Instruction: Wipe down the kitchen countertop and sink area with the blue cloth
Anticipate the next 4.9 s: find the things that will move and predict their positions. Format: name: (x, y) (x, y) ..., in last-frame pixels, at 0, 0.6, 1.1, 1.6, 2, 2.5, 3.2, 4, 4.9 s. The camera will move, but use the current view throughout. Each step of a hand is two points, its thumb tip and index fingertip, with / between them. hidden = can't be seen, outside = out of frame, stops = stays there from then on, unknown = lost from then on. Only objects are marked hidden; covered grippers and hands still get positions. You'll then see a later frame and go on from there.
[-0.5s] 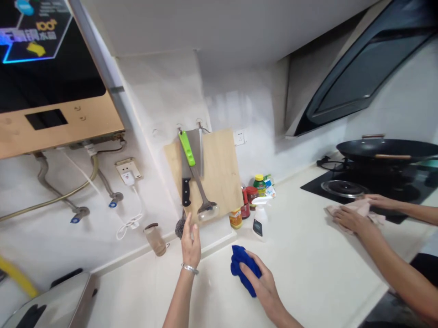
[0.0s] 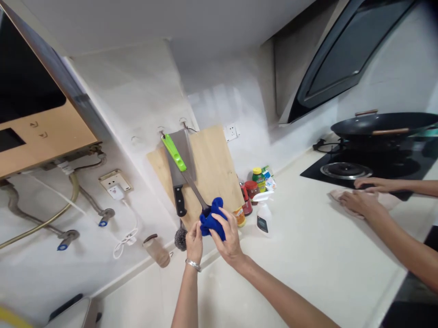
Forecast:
blue cloth: (214, 220) (215, 232) (230, 235) (222, 234) (226, 231) (210, 231) (214, 240) (220, 222) (222, 222)
left hand: (202, 223)/(204, 220) (201, 223)/(205, 226) (201, 224)/(206, 226) (201, 224)/(206, 226) (202, 224)/(207, 229) (193, 223)/(204, 230) (201, 225)/(203, 229) (202, 226)/(204, 230) (203, 227)/(205, 232)
right hand: (215, 230)/(215, 215) (216, 243)/(211, 232) (230, 240)/(229, 227) (224, 239)/(222, 229) (226, 241)/(228, 224) (211, 244)/(202, 231) (215, 251)/(207, 238) (217, 223)/(223, 207) (227, 213)/(223, 212)

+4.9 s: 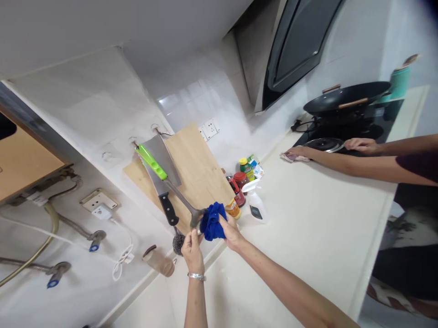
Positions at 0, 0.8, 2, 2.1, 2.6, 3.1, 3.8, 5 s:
blue cloth: (214, 221) (206, 245) (203, 230) (201, 232) (201, 245) (210, 253) (198, 232) (200, 228)
left hand: (195, 230)/(199, 235) (196, 229)/(197, 229) (181, 235)/(197, 230) (181, 234)/(197, 231) (185, 233)/(195, 229) (189, 233)/(196, 232) (181, 238)/(192, 232) (188, 236)/(195, 233)
right hand: (216, 212)/(213, 211) (203, 244)/(203, 228) (202, 244)/(191, 234) (201, 245)/(188, 237) (206, 257)/(190, 247) (215, 262)/(201, 250) (200, 247)/(192, 229) (201, 226)/(194, 210)

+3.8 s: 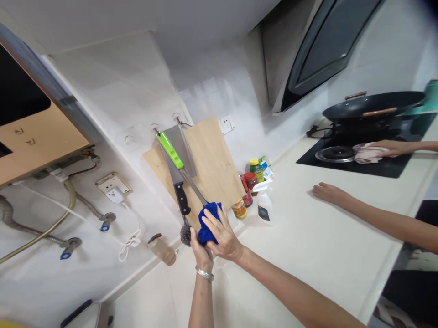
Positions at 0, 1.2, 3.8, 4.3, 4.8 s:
blue cloth: (209, 223) (213, 218) hidden (217, 236) (212, 244)
left hand: (191, 227)/(201, 223) (199, 226)/(204, 224) (208, 203)/(210, 204) (210, 203)/(212, 202) (206, 205)/(210, 206)
right hand: (210, 238)/(204, 219) (213, 217)/(208, 201) unknown

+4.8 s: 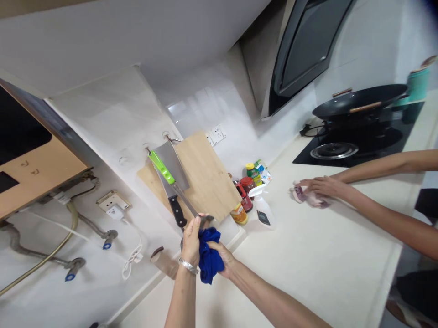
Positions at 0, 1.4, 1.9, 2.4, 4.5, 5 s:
blue cloth: (210, 254) hidden (214, 230) (223, 237) (274, 292) (243, 276)
left hand: (200, 216)/(205, 216) (193, 221)/(183, 217) (194, 219)/(192, 217) (195, 218)/(192, 216) unknown

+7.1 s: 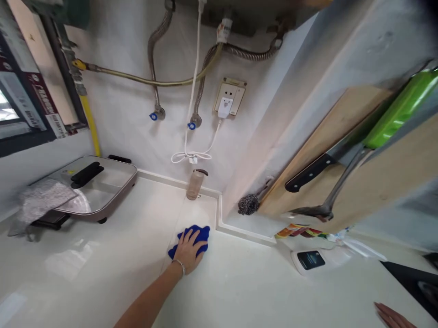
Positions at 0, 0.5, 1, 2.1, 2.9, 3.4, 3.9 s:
blue cloth: (190, 241) (205, 208) (204, 212) outside (133, 240) (142, 210) (167, 194)
left hand: (200, 254)/(206, 245) (215, 211)/(216, 206) (214, 216)/(215, 211) outside (148, 242)/(148, 231) (154, 210)/(153, 203) (176, 195)/(174, 188)

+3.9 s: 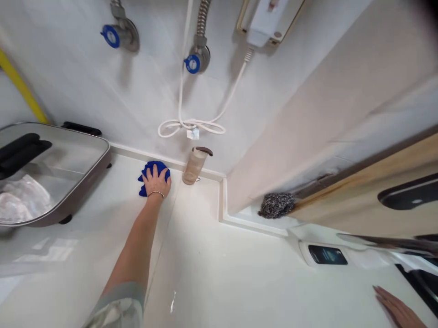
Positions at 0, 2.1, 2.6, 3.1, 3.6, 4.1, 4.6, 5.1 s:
blue cloth: (154, 178) outside outside (118, 233) (171, 213) (247, 315) hidden hidden
left hand: (167, 178)/(164, 169) outside outside (136, 233)/(133, 220) (187, 218)/(183, 206) outside/(267, 322) unknown

